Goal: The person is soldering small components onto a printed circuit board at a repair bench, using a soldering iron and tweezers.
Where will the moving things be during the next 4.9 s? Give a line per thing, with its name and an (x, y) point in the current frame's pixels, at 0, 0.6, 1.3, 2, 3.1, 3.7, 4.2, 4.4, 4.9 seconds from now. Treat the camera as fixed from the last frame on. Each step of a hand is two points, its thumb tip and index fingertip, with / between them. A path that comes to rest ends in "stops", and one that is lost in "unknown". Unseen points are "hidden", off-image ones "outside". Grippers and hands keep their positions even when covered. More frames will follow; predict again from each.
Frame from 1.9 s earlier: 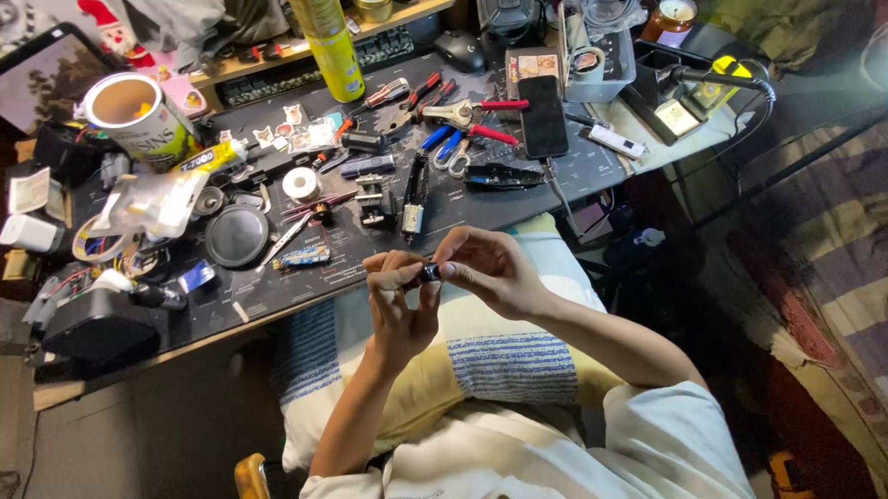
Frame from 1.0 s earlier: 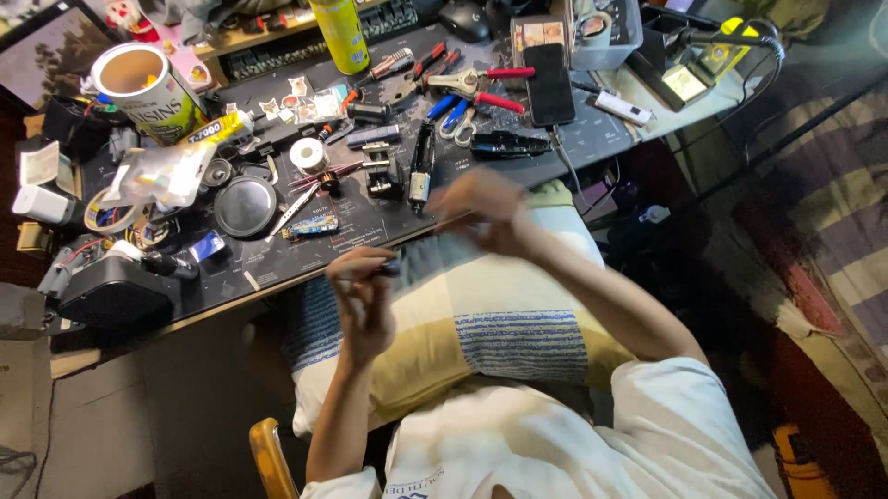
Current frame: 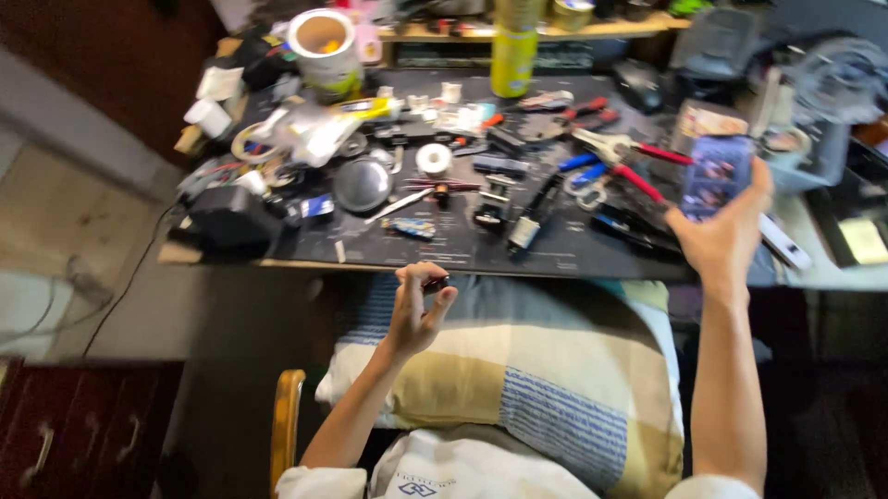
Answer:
purple cylindrical battery with black tape: (434, 284) (470, 316) (466, 313) (466, 310) (479, 320) (536, 298) (670, 191) (672, 201) (651, 215)
black smartphone: (719, 179) (764, 183) (757, 191) (791, 199) (784, 210) (783, 224) (730, 249) (732, 254) (733, 261)
left hand: (449, 291)/(441, 278) (482, 319)/(483, 314) (471, 314)/(476, 318) (466, 312)/(471, 319) (477, 320)/(487, 316) (535, 305)/(542, 306) (697, 202)/(711, 183) (703, 211)/(715, 191) (653, 216)/(666, 196)
right hand: (675, 209)/(757, 162) (695, 208)/(808, 183) (686, 213)/(797, 203) (736, 240)/(783, 192) (776, 239)/(776, 205) (791, 258)/(776, 212) (751, 292)/(737, 237) (752, 301)/(735, 241) (749, 312)/(750, 239)

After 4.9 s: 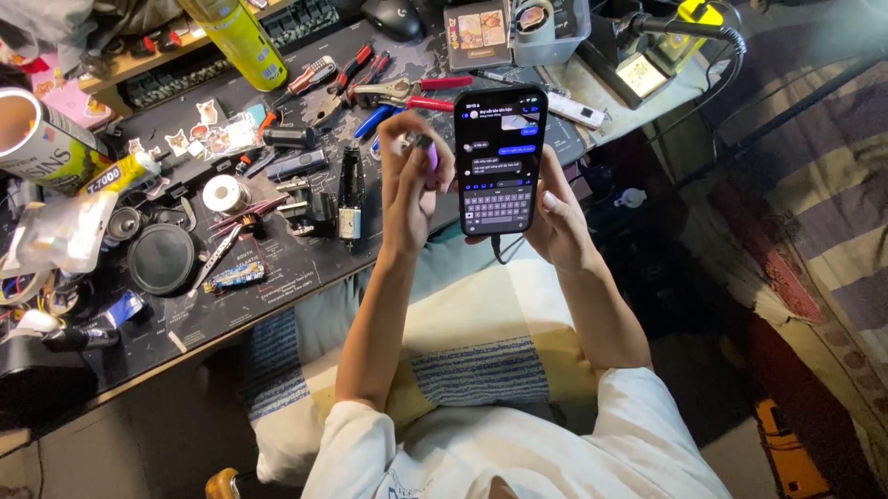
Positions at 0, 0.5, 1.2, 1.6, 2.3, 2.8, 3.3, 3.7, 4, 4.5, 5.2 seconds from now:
purple cylindrical battery with black tape: (423, 150) (405, 159) (393, 170) (399, 178) (408, 185) (425, 192) (433, 200) (432, 198) stops
left hand: (421, 151)/(429, 123) (394, 165)/(423, 135) (406, 169)/(416, 172) (418, 172)/(437, 188) (429, 180)/(441, 202) (463, 208)/(440, 195) (476, 227)/(448, 209) (484, 228)/(445, 204) (486, 233)/(443, 203) (479, 219)/(447, 201) (468, 217)/(445, 199)
right hand: (546, 198)/(517, 128) (557, 201)/(516, 133) (555, 206)/(514, 140) (558, 208)/(516, 140) (549, 214)/(517, 142) (540, 218)/(515, 139) (518, 221)/(513, 144) (507, 219)/(511, 151) (520, 218)/(515, 146) (511, 214)/(511, 141) (527, 192)/(511, 144)

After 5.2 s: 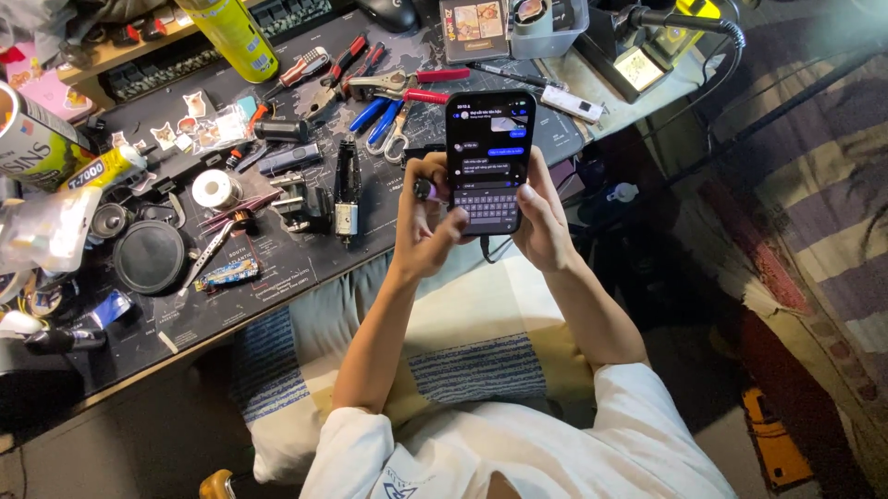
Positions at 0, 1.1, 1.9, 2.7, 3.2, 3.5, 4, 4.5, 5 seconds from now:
purple cylindrical battery with black tape: (426, 190) (375, 161) (389, 159) (390, 160) (414, 160) (422, 167) (424, 173) (420, 164) (434, 177)
black smartphone: (490, 164) (492, 170) (517, 156) stops
left hand: (467, 213)/(443, 195) (351, 155)/(376, 153) (377, 162)/(408, 142) (376, 165)/(409, 135) (417, 165)/(431, 147) (430, 173)/(439, 151) (434, 179)/(442, 159) (421, 170)/(435, 148) (446, 186)/(448, 166)
right hand: (525, 187)/(509, 139) (537, 201)/(502, 140) (545, 171)/(534, 111) (550, 172)/(537, 110) (549, 171)/(540, 110) (540, 171)/(540, 115) (538, 171)/(536, 114) (551, 167)/(537, 111) (543, 173)/(536, 114)

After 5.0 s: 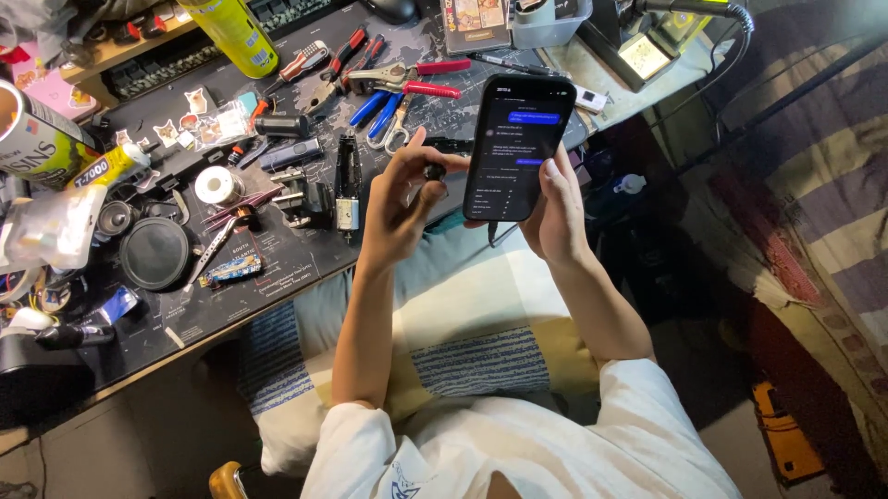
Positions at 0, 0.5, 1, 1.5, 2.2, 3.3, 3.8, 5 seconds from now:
purple cylindrical battery with black tape: (433, 172) (438, 188) (429, 194) (403, 202) (402, 207) (446, 213) (443, 218) (440, 225)
black smartphone: (518, 150) (527, 163) (547, 179) (583, 189) (552, 114) (522, 93) stops
left hand: (444, 181)/(447, 161) (458, 204)/(451, 181) (436, 205)/(451, 184) (386, 200)/(426, 218) (393, 206)/(411, 223) (458, 215)/(449, 190) (447, 212)/(438, 200) (452, 233)/(444, 205)
right hand: (544, 166)/(536, 107) (549, 184)/(546, 124) (556, 201)/(552, 147) (563, 208)/(557, 157) (533, 99)/(531, 77) (472, 221)/(489, 199) (460, 234)/(482, 204) (463, 230)/(481, 203)

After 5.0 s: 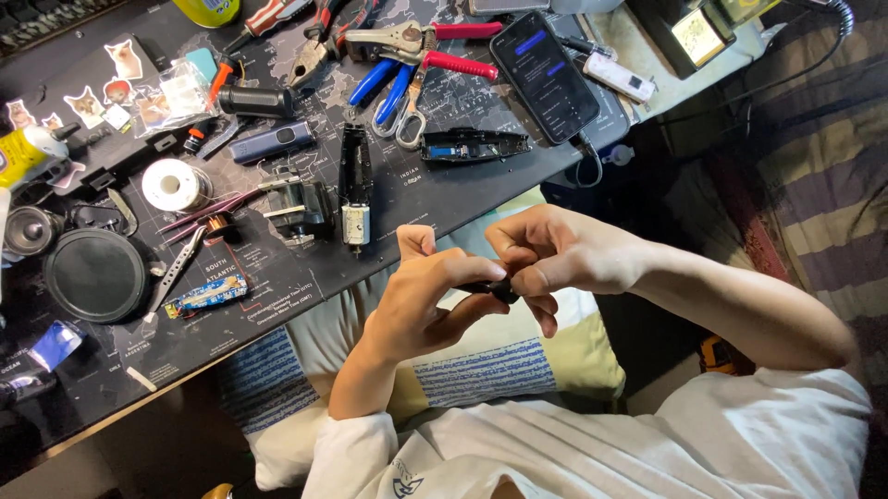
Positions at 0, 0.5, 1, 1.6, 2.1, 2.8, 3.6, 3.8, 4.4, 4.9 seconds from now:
purple cylindrical battery with black tape: (493, 288) (512, 298) (500, 309) (496, 315) (506, 344) (501, 344) (492, 348) (510, 343) (520, 313) (537, 311)
left hand: (508, 300)/(502, 271) (518, 303)/(516, 291) (499, 315)/(501, 289) (477, 313)/(491, 291) (507, 343)/(515, 319) (498, 344)/(506, 316) (524, 349)/(508, 355) (537, 374)/(527, 348) (534, 352)/(501, 331) (530, 358)/(503, 356)
right hand: (517, 292)/(540, 262) (521, 292)/(545, 272) (517, 312)/(517, 323) (511, 321)/(510, 340) (532, 336)/(535, 323) (527, 352)/(531, 352) (513, 347)/(524, 342) (532, 335)/(538, 323) (556, 297)/(577, 282) (569, 297)/(586, 282)

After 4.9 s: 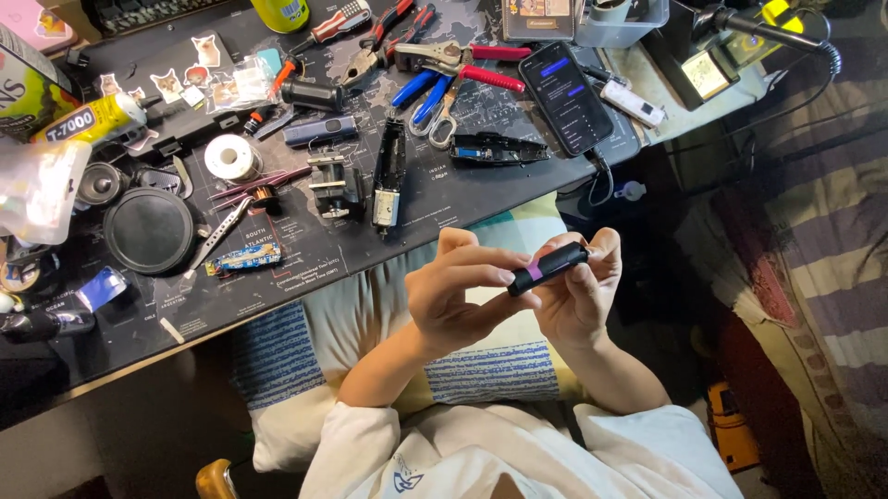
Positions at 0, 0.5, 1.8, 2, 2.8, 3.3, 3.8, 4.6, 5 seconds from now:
purple cylindrical battery with black tape: (547, 269) (554, 263) (563, 255) (537, 260) (318, 315) (284, 304) (190, 278) (178, 270) hidden
left hand: (539, 298)/(515, 287) (524, 286)/(525, 274) (511, 299)/(513, 286) (478, 315)/(481, 292) (292, 340)/(276, 331) (274, 309)/(282, 303) (202, 280)/(198, 267) (188, 272)/(176, 256) (233, 251)/(229, 237)
right hand: (577, 267)/(594, 259) (584, 258)/(599, 251) (587, 239)/(617, 246) (576, 242)/(597, 243) (348, 314)/(372, 294) (303, 318)/(317, 297) (286, 244)/(277, 240) (374, 127)/(368, 131) (228, 199)/(224, 206)

